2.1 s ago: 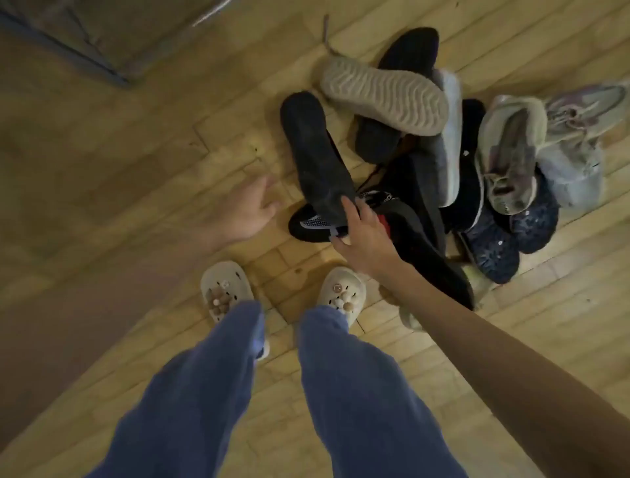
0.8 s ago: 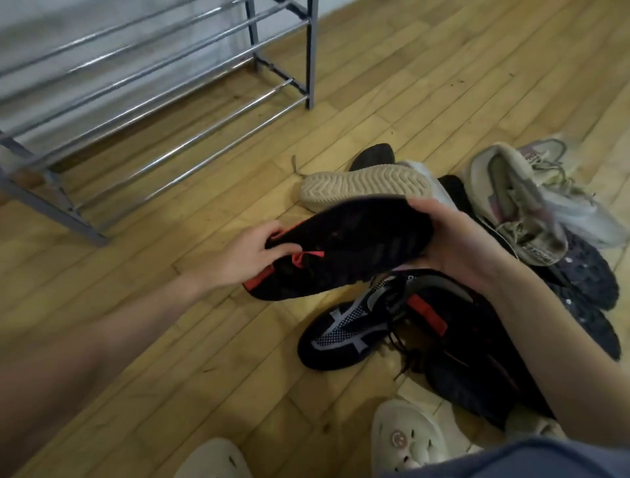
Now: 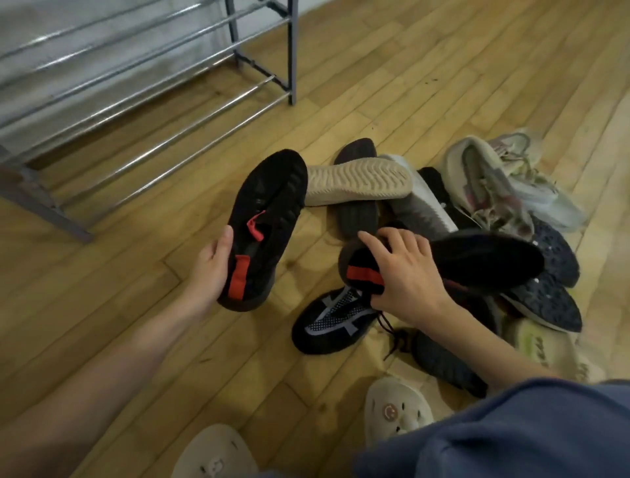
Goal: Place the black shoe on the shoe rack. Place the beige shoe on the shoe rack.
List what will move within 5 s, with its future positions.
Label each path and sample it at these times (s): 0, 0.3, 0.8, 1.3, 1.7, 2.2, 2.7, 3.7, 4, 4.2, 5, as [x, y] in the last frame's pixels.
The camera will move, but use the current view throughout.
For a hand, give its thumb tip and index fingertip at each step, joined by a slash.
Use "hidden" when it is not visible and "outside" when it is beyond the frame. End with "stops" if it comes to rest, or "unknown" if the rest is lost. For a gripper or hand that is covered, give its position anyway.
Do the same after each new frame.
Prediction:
black shoe with red heel tab: [264, 229] [161, 217] [93, 186] [88, 178] [82, 183] stops
black shoe with red heel tab: [443, 261] [300, 167] [172, 132] [138, 137] [146, 142] stops
beige shoe with lime marking: [356, 181] [356, 181] [356, 181] [356, 181] [356, 181] [356, 181] [340, 179] [329, 214] [367, 201] [403, 209] [365, 195]
beige shoe with lime marking: [551, 353] [551, 353] [551, 353] [551, 353] [551, 353] [551, 353] [551, 353] [551, 353] [551, 353] [551, 353] [499, 292]
left hand: [229, 225]/[244, 235] [138, 225]/[152, 237] [74, 192]/[89, 206] [58, 182]/[68, 203] [72, 209]/[69, 212] [245, 223]/[246, 220] [285, 206]/[285, 196] [299, 188]/[297, 213] [332, 176]/[333, 202] [365, 177]/[365, 204] [327, 185]/[338, 213]
right hand: [365, 296]/[361, 230] [290, 233]/[238, 204] [215, 170]/[174, 178] [179, 152]/[134, 165] [208, 183]/[151, 177] [332, 198]/[314, 156] [354, 192]/[348, 167] [378, 200]/[382, 173] [439, 239]/[446, 209] [502, 270]/[526, 247] [512, 256]/[505, 272]

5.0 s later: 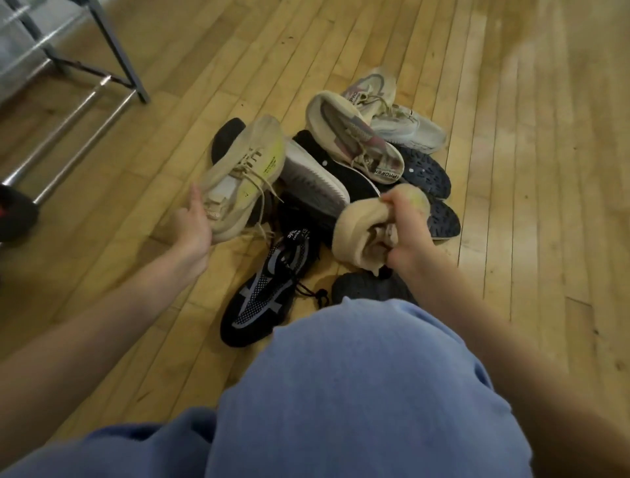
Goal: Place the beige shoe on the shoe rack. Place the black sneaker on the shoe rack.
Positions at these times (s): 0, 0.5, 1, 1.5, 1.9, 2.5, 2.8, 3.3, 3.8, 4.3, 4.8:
beige shoe with lime marking: [241, 179] [174, 231] [163, 273] [156, 231] [105, 148] [47, 86] [59, 90] [73, 94] stops
beige shoe with lime marking: [376, 229] [199, 197] [88, 238] [58, 254] [28, 205] [30, 148] [22, 139] [26, 132] [32, 136] stops
black sneaker with 750 print: [227, 141] [227, 141] [227, 141] [227, 141] [227, 141] [227, 141] [227, 141] [227, 141] [227, 141] [231, 173] [189, 197]
left hand: [195, 183]/[220, 206] [146, 260]/[167, 273] [112, 276]/[113, 269] [87, 297]/[93, 282] [65, 248]/[72, 232] [71, 176]/[68, 172] [63, 158]/[57, 156] [50, 144]/[53, 153] [139, 193]/[140, 190] [167, 234]/[169, 230] [151, 249]/[153, 245]
right hand: [375, 196]/[382, 208] [182, 191]/[223, 152] [81, 218]/[132, 190] [157, 295]/[176, 228] [125, 207]/[153, 140] [93, 131]/[71, 73] [100, 128]/[80, 81] [122, 138]/[96, 87] [198, 154]/[200, 118] [232, 200]/[252, 170] [224, 227]/[212, 204]

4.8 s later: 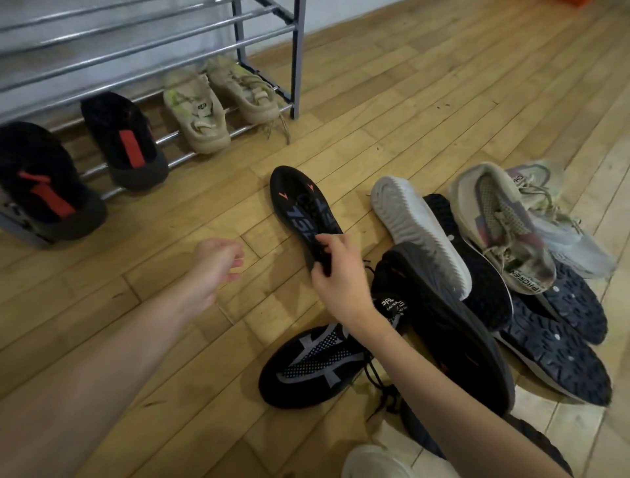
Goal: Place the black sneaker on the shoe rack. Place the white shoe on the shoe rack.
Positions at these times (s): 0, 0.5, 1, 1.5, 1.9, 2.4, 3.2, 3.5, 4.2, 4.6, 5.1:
black sneaker with 750 print: [306, 217] [321, 221] [321, 221] [321, 221] [302, 221] [293, 105] outside outside [256, 16] stops
black sneaker with 750 print: [445, 325] [439, 306] [431, 307] [297, 253] [202, 225] [190, 88] [169, 2] [172, 9] [175, 16] stops
white lace-up shoe: [421, 233] [421, 233] [421, 233] [421, 233] [421, 233] [421, 233] [421, 233] [421, 233] [421, 233] [411, 235] [368, 218]
left hand: [239, 251]/[241, 246] [317, 260]/[327, 257] [343, 219]/[345, 227] [249, 270]/[254, 259] [167, 266]/[186, 255] [159, 133]/[177, 131] outside/[168, 13] [160, 13]/[169, 25] [292, 207]/[295, 197] [334, 235]/[338, 227] [259, 194]/[275, 222]
right hand: [319, 262]/[318, 232] [432, 294]/[452, 284] [432, 260]/[422, 276] [294, 226]/[296, 206] [298, 263]/[335, 225] [290, 143]/[323, 112] [231, 3]/outside [244, 15]/outside [414, 198]/[423, 180] [426, 256]/[441, 261] [426, 236]/[405, 218]

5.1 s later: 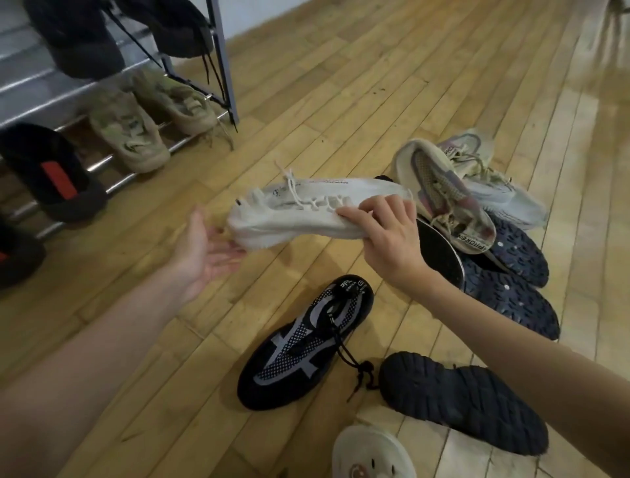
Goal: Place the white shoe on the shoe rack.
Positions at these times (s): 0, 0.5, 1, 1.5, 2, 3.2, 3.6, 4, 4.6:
white lace-up shoe: [317, 209] [337, 209] [374, 197] [358, 193] [304, 168] [132, 190] [68, 190] outside outside
white lace-up shoe: hidden [492, 191] [492, 191] [487, 180] [444, 171] [226, 172] [140, 192] outside outside
left hand: [202, 204]/[227, 229] [283, 196]/[286, 209] [346, 197]/[336, 199] [302, 191]/[293, 177] [228, 166]/[238, 145] [126, 257]/[127, 223] [68, 266]/[67, 232] outside outside
right hand: [371, 217]/[348, 203] [411, 217]/[403, 194] [520, 185]/[525, 185] [493, 175]/[496, 182] [461, 183]/[470, 179] [286, 183]/[278, 182] [226, 198]/[221, 191] [129, 160]/[166, 141] outside

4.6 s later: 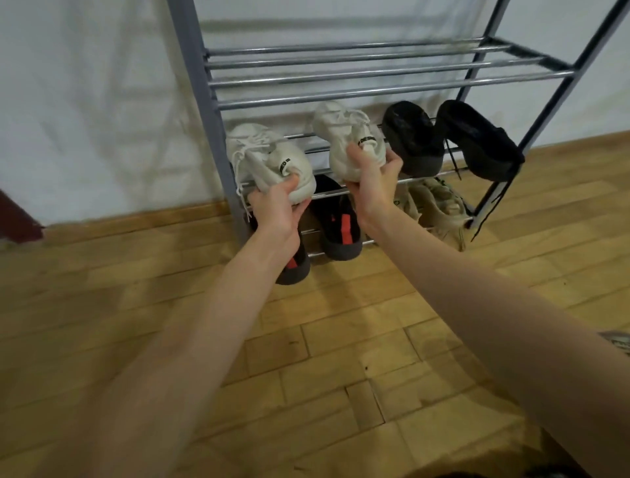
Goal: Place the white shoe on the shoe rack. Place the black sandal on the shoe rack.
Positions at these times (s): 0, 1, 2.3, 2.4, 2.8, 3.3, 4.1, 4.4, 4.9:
white lace-up shoe: [271, 163] [261, 181] stops
white lace-up shoe: [350, 140] [328, 167] stops
black and grey mesh shoe: outside outside [549, 401] [490, 360] [401, 404] [400, 399] [397, 409] [397, 409] [390, 400]
black and grey mesh shoe: outside outside outside outside outside outside [469, 392] [392, 357] [308, 339]
left hand: [301, 179]/[282, 175] [426, 378]/[437, 379] [415, 353]/[423, 350] [376, 346]/[387, 347] [371, 412]/[370, 431] [391, 447]/[368, 419] [378, 447]/[375, 424] [404, 450]/[378, 413] [297, 418]/[298, 391]
right hand: [345, 152]/[372, 152] [585, 407]/[570, 394] outside [556, 382]/[588, 374] [451, 453]/[480, 443] outside/[490, 464] [456, 384]/[457, 387] [383, 336]/[383, 345] [356, 448]/[423, 404]

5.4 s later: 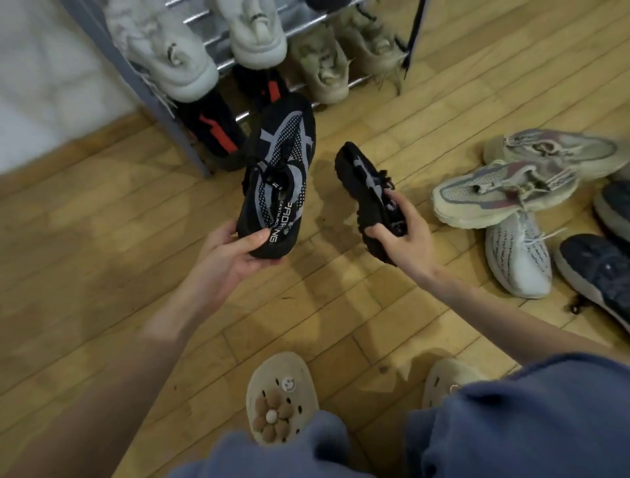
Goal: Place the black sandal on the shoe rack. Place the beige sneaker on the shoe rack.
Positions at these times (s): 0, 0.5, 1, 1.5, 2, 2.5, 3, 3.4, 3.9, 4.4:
black and grey mesh shoe: [372, 200] outside outside outside outside outside hidden hidden hidden hidden
black and grey mesh shoe: [278, 177] [310, 16] outside outside outside outside outside hidden hidden hidden
beige sneaker with pink and grey trim: [504, 192] [504, 192] [504, 192] [504, 192] [504, 192] [504, 192] [504, 192] [486, 196] [445, 139] [406, 155]
left hand: [270, 233]/[272, 217] [300, 101]/[304, 87] outside outside outside outside [435, 140]/[440, 139] [422, 163]/[423, 165] [429, 135]/[425, 154] [407, 148]/[393, 150]
right hand: [363, 226]/[384, 189] [437, 85]/[481, 14] outside outside outside [474, 34]/outside [557, 204]/[528, 150] [545, 209]/[541, 162] [466, 185]/[484, 172] [511, 140]/[531, 135]

